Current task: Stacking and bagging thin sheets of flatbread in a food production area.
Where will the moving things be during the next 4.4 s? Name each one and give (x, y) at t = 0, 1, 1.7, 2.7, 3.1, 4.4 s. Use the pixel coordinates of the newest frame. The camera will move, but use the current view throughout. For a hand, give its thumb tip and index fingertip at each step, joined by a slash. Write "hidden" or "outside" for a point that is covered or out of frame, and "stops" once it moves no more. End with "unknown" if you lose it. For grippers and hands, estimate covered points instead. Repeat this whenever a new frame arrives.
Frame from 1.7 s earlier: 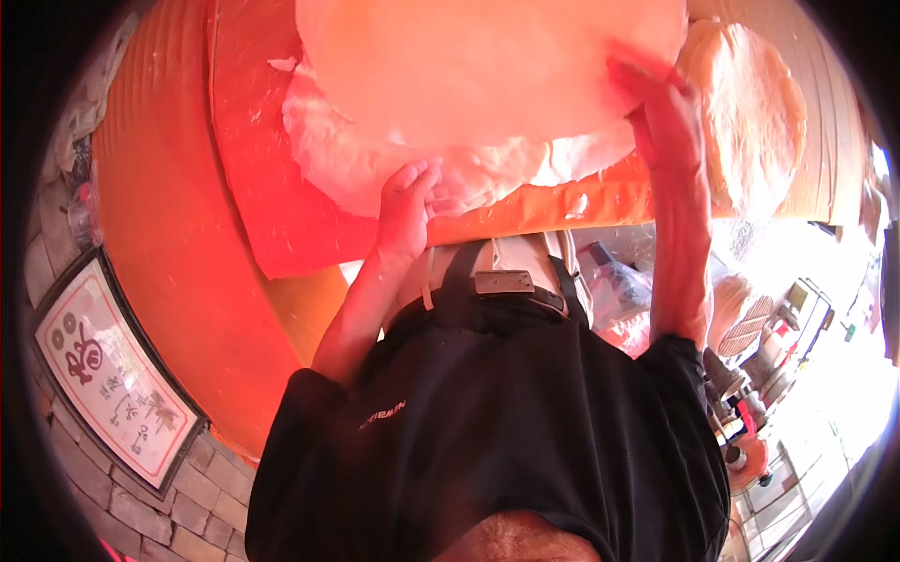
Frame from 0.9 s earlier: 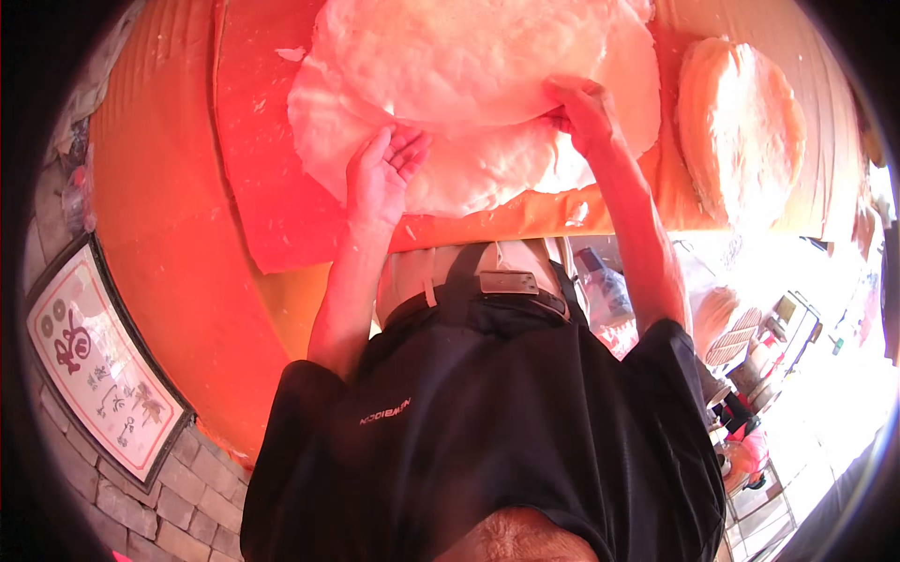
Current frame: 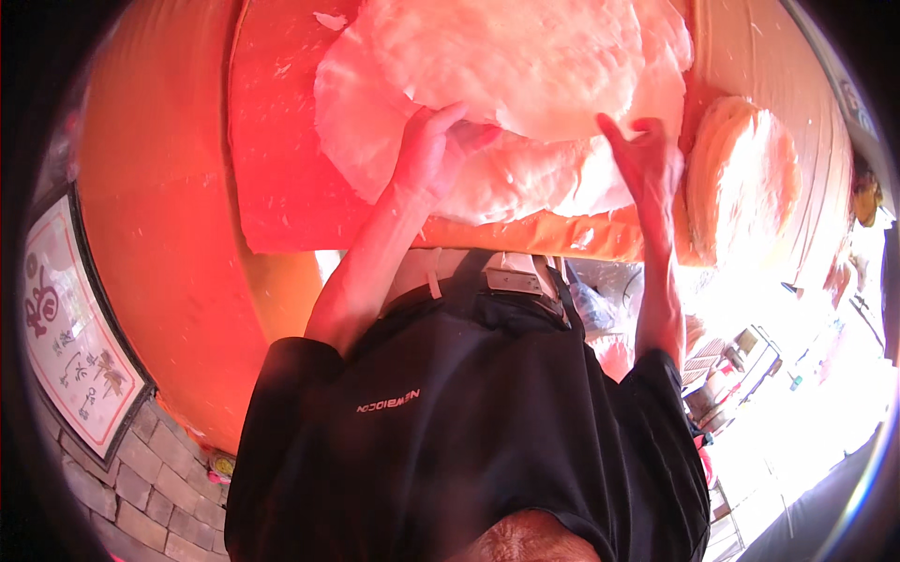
bunch of thin round flatbread sheets: (509, 59) (506, 44) hidden (583, 108) (742, 95) (439, 119)
left hand: (459, 103)/(471, 108) (427, 122)/(436, 129) (445, 143)/(460, 139) (546, 168)/(565, 181) (453, 193)/(462, 188) (377, 188)/(401, 184)
right hand: (592, 122)/(627, 126) (538, 112)/(526, 100) (588, 51)/(575, 41) (591, 210)/(601, 169) (760, 146)/(755, 100) (425, 197)/(421, 178)

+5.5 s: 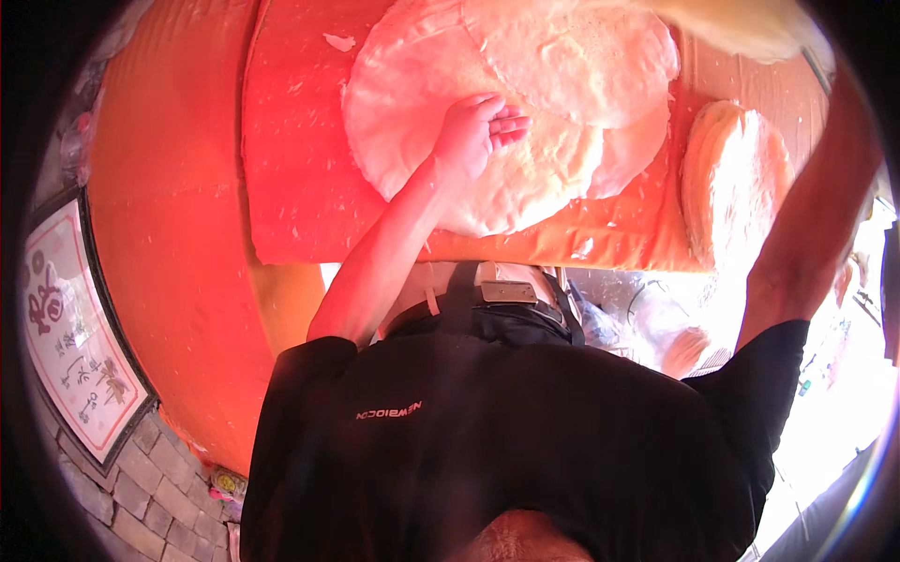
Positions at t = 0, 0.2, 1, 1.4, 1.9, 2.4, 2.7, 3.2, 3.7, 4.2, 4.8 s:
bunch of thin round flatbread sheets: hidden hidden (589, 43) (583, 54) (543, 78) (496, 111) (489, 125) (479, 144) (614, 126) (504, 107) (478, 151)
left hand: (500, 95)/(512, 100) (511, 92)/(520, 97) (516, 82)/(518, 83) (526, 74)/(523, 70) (465, 148)/(461, 146) (379, 197)/(377, 195) (390, 196)/(382, 193) (386, 184)/(399, 187) (414, 150)/(444, 143) (367, 186)/(371, 173) (396, 192)/(395, 162)

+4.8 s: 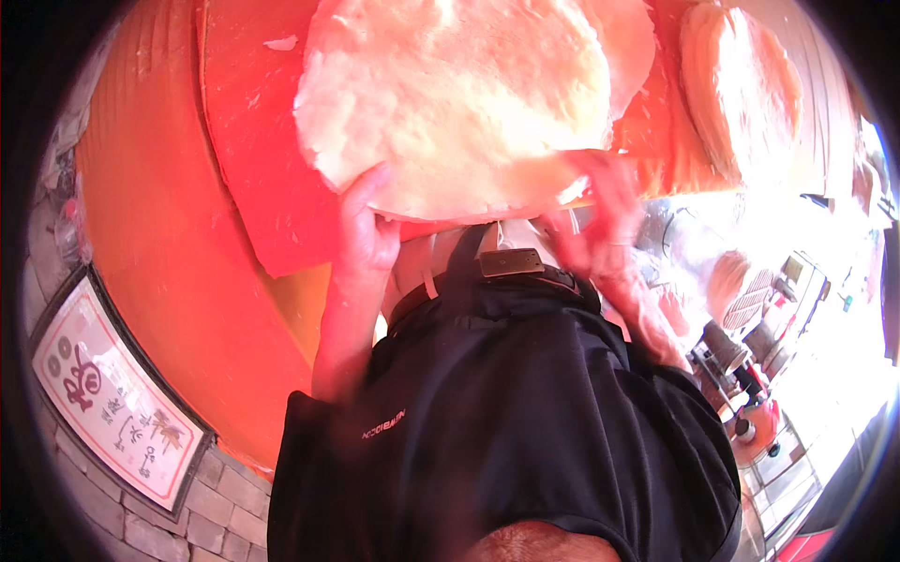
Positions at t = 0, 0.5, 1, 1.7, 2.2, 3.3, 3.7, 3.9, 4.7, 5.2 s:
bunch of thin round flatbread sheets: (453, 101) (440, 107) (413, 114) (692, 89) (758, 124) (755, 125) (741, 102) (775, 115) (754, 98) (754, 98)
bunch of thin round flatbread sheets: hidden hidden hidden hidden (495, 53) (495, 53) (495, 53) (495, 53) (495, 53) (469, 68)
left hand: (379, 167)/(372, 138) (342, 187)/(333, 149) (303, 170)/(296, 150) (460, 10)/outside (711, 66)/(705, 44) (710, 50)/(700, 32) (700, 53)/(683, 33) (702, 56)/(691, 37) (709, 77)/(683, 50) (532, 207)/(527, 198)
right hand: (552, 194)/(572, 154) (585, 123)/(555, 112) (533, 95)/(530, 107) (766, 97)/(762, 80) (790, 165)/(786, 159) (782, 154)/(786, 152) (805, 145)/(810, 147) (805, 81)/(819, 80) (790, 62)/(794, 57) (586, 67)/(567, 76)

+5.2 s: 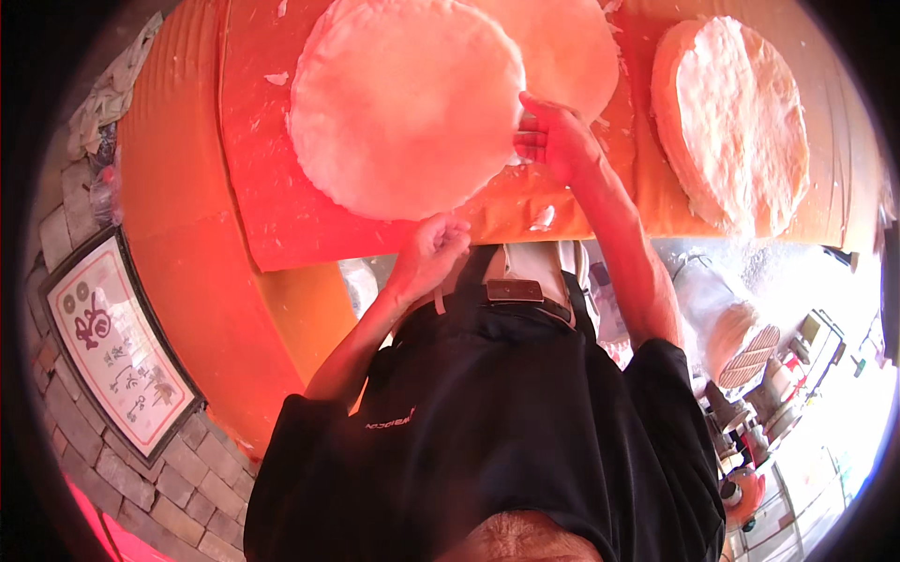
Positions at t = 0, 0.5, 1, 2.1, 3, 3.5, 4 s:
bunch of thin round flatbread sheets: (408, 107) (354, 140) (449, 85) (455, 85) (564, 45) (459, 97) (450, 93)
left hand: (467, 236)/(468, 227) (421, 197)/(448, 198) (370, 119)/(417, 100) (357, 125)/(400, 103) (403, 136)/(423, 121) (384, 145)/(425, 139) (379, 140)/(423, 126)
right hand: (525, 99)/(516, 109) (490, 20)/(487, 5) (507, 134)/(533, 89) (481, 128)/(476, 122) (655, 16)/(660, 0) (469, 146)/(469, 144) (484, 159)/(471, 135)

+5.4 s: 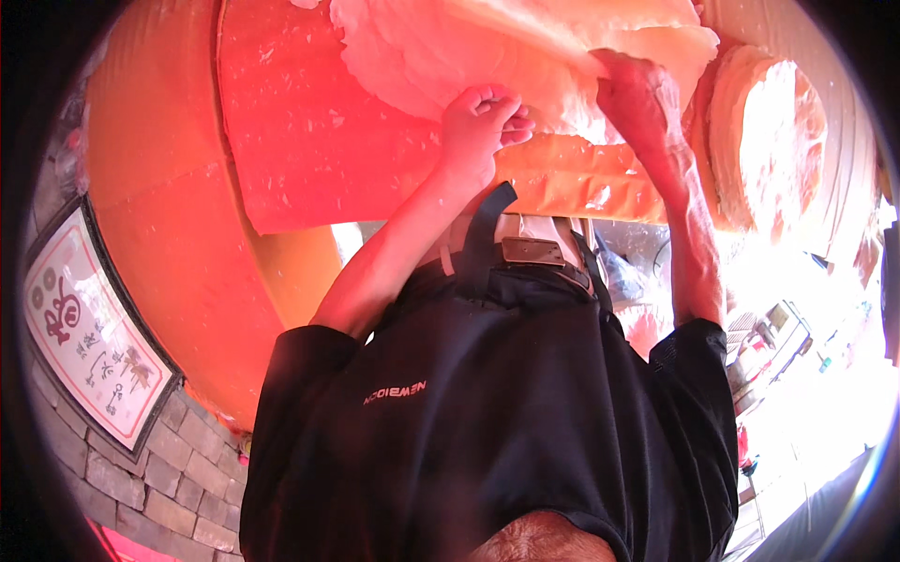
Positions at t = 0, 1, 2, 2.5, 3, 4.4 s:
bunch of thin round flatbread sheets: (577, 25) (725, 5) outside (538, 3) (605, 0) hidden
left hand: (514, 99)/(512, 100) (470, 81)/(473, 74) (465, 39)/(477, 41) (472, 31)/(488, 28) (458, 51)/(466, 47) (430, 82)/(438, 74)
right hand: (606, 84)/(589, 60) (683, 22)/(681, 2) (540, 42)/(534, 27) (543, 40)/(535, 19) (589, 23)/(585, 25) outside

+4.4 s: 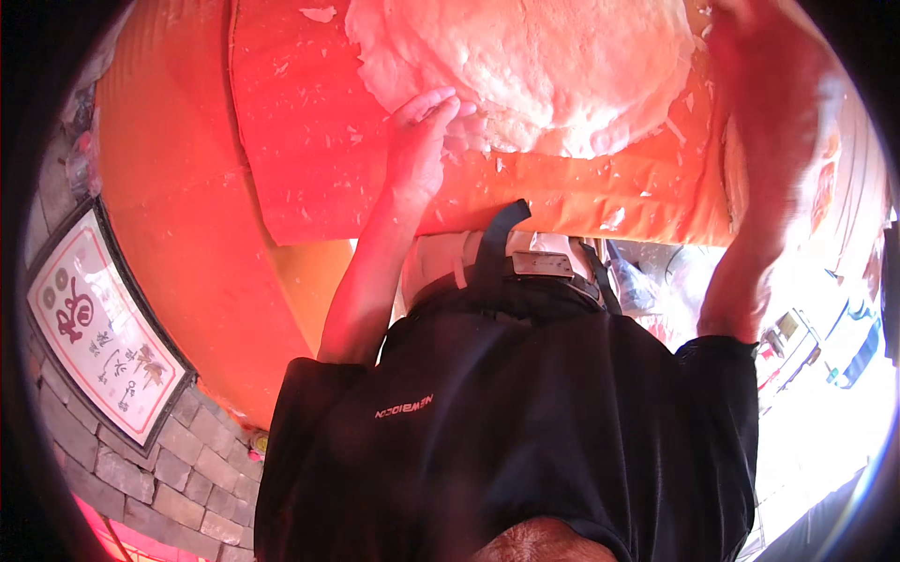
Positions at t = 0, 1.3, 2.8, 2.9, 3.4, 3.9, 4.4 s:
bunch of thin round flatbread sheets: hidden (557, 39) (540, 47) (531, 47) (539, 20) (528, 37) (465, 66)
left hand: (451, 101)/(459, 92) (488, 64)/(503, 67) (467, 83)/(472, 81) (459, 78)/(473, 71) (434, 85)/(474, 74) (443, 71)/(445, 44) (345, 132)/(347, 112)
right hand: (687, 17)/(686, 2) (556, 92)/(557, 57) (537, 84)/(540, 76) (518, 108)/(523, 63) (554, 75)/(553, 60) (684, 125)/(682, 104) (599, 71)/(586, 71)

